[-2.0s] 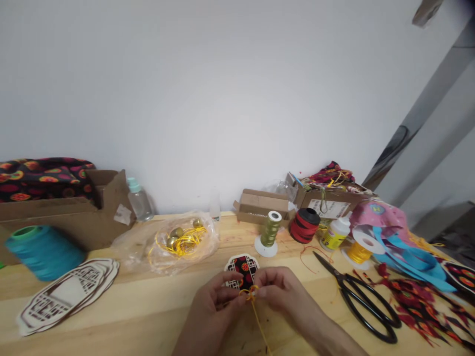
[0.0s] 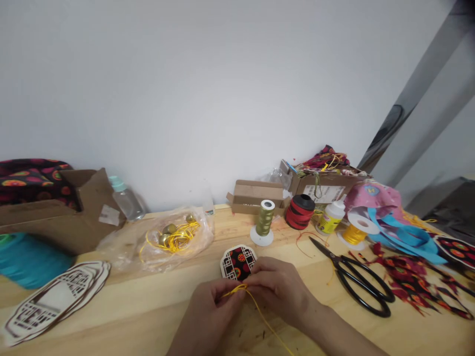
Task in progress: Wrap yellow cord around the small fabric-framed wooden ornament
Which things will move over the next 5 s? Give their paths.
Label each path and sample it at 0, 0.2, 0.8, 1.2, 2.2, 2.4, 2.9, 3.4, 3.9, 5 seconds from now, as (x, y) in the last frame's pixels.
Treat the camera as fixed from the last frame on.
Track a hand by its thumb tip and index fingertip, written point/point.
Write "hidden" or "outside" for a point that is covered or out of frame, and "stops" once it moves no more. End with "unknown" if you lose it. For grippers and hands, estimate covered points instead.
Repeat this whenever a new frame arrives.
yellow cord: (242, 288) (241, 288) (244, 283) (242, 277) (251, 277) (249, 275) (243, 272) (240, 268) (248, 274) (242, 273)
left hand: (243, 290)/(252, 284) (244, 286)/(253, 289) (243, 281)/(245, 299) (239, 274)/(245, 277) (248, 279)/(256, 278) (249, 280)/(257, 276) (241, 280)/(244, 274) (235, 275)/(236, 265) (248, 286)/(252, 283) (240, 276)/(244, 276)
right hand: (248, 285)/(241, 286) (246, 287)/(240, 289) (250, 280)/(248, 288) (264, 260)/(264, 269) (265, 254)/(265, 266) (252, 239)/(251, 252) (262, 236)/(257, 247) (263, 235)/(258, 247) (262, 236)/(257, 249) (266, 232)/(261, 241)

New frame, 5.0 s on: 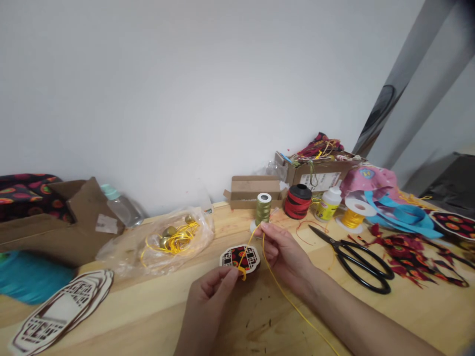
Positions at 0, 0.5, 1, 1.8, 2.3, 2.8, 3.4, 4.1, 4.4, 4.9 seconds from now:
yellow cord: (243, 267) (244, 273) (243, 268) (244, 271) (243, 273) (246, 277) (246, 285) (246, 274) (245, 275) (256, 285)
left hand: (241, 270)/(245, 269) (245, 276)/(249, 274) (242, 275)/(248, 280) (245, 274)/(252, 273) (243, 273)/(243, 264) (247, 278)/(250, 272) (246, 277)/(248, 281) (246, 275)/(248, 273) (244, 276)/(247, 277) (251, 286)/(252, 294)
right hand: (264, 224)/(259, 234) (248, 262)/(244, 257) (249, 271)/(249, 271) (243, 256)/(243, 266) (243, 255)/(243, 266) (242, 257)/(243, 269) (237, 268)/(235, 278) (243, 253)/(242, 264) (242, 256)/(241, 264) (259, 285)/(249, 290)

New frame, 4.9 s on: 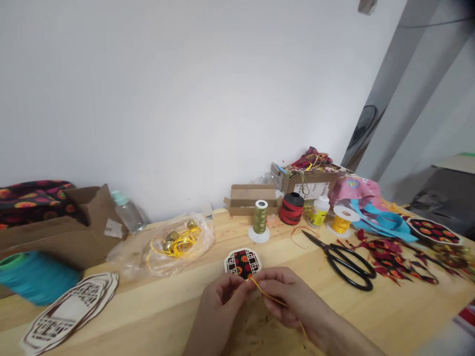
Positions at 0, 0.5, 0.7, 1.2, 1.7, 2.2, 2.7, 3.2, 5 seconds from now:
yellow cord: (254, 282) (246, 288) (244, 290) (249, 290) (248, 292) (247, 297) (249, 290) (250, 287) (256, 289)
left hand: (250, 283)/(250, 290) (247, 288)/(253, 283) (250, 292)/(255, 287) (251, 284)/(251, 300) (248, 290)/(254, 300) (248, 289)/(252, 300) (249, 285)/(247, 291) (249, 282)/(245, 267) (251, 284)/(246, 276)
right hand: (257, 281)/(248, 286) (247, 290)/(241, 290) (248, 293)/(243, 293) (256, 300)/(248, 289) (251, 297)/(249, 298) (252, 292)/(249, 296) (252, 288)/(250, 290) (252, 283)/(252, 291) unknown

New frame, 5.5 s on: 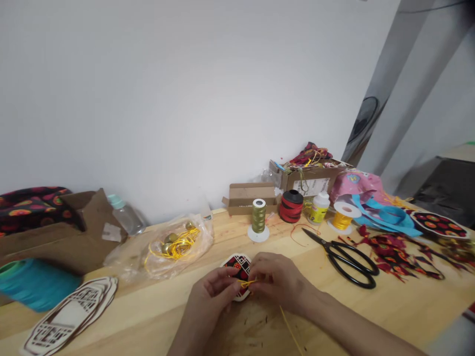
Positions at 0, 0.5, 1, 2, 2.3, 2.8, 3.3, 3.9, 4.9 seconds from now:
left hand: (244, 282)/(239, 274) (248, 283)/(249, 293) (245, 279)/(246, 289) (245, 281)/(247, 293) (245, 281)/(248, 292) (245, 281)/(244, 296) (247, 291)/(249, 299) (251, 288)/(251, 303) (252, 283)/(254, 289)
right hand: (249, 286)/(249, 284) (250, 288)/(247, 289) (260, 286)/(255, 291) (248, 294)/(248, 296) (250, 293)/(248, 296) (254, 295)/(253, 299) (254, 289)/(252, 291) (256, 300)/(252, 304) (255, 278)/(254, 285)

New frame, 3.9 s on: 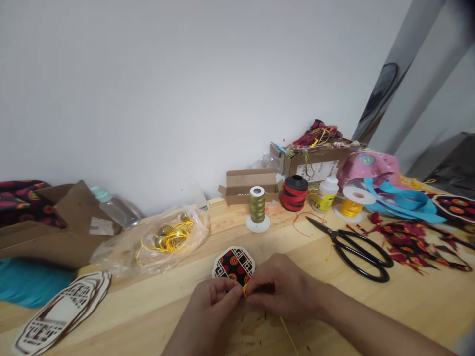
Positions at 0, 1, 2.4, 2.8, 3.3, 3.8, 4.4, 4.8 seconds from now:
yellow cord: (246, 289) (247, 281) (250, 282) (250, 279) (247, 283) (242, 264) (242, 264) (234, 269)
fabric-framed wooden ornament: (234, 267) (233, 263) (237, 264) (236, 264) (235, 264) (227, 249) stops
left hand: (247, 286)/(247, 301) (247, 281)/(251, 286) (249, 282)/(253, 282) (246, 283)/(251, 282) (245, 286)/(250, 288) unknown
right hand: (253, 298)/(249, 302) (252, 276)/(250, 283) (249, 271)/(246, 279) (252, 267)/(251, 277) (248, 273)/(249, 280) (249, 263)/(246, 270) (255, 257)/(252, 266) (237, 268)/(229, 260)

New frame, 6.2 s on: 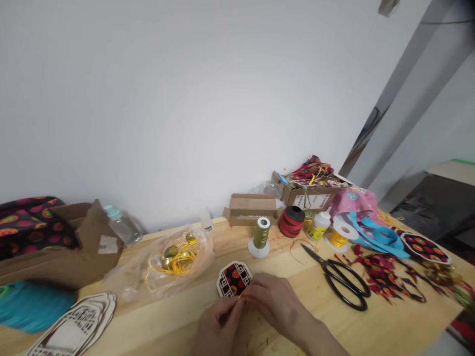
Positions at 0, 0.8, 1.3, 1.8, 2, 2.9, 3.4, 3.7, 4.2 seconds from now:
yellow cord: (241, 298) (242, 297) (251, 306) (250, 306) (247, 308) (258, 308) (258, 309) (258, 302) (252, 300)
fabric-framed wooden ornament: (235, 280) (236, 276) (237, 280) (238, 281) (238, 284) (247, 284) (246, 284) (247, 283) (241, 281)
left hand: (246, 300)/(251, 297) (246, 298)/(236, 288) (247, 301)/(237, 291) (246, 302)/(238, 291) (245, 305)/(239, 292) (257, 304)/(252, 311) (257, 304)/(250, 305) (256, 303)/(248, 305) (248, 299)/(240, 301)
right hand: (248, 297)/(243, 301) (248, 295)/(241, 301) (267, 318)/(264, 322) (301, 329)/(302, 339) (257, 321)/(253, 300) (266, 318)/(261, 323) (270, 324)/(266, 321) (258, 302)/(251, 298) (251, 306)/(246, 306)

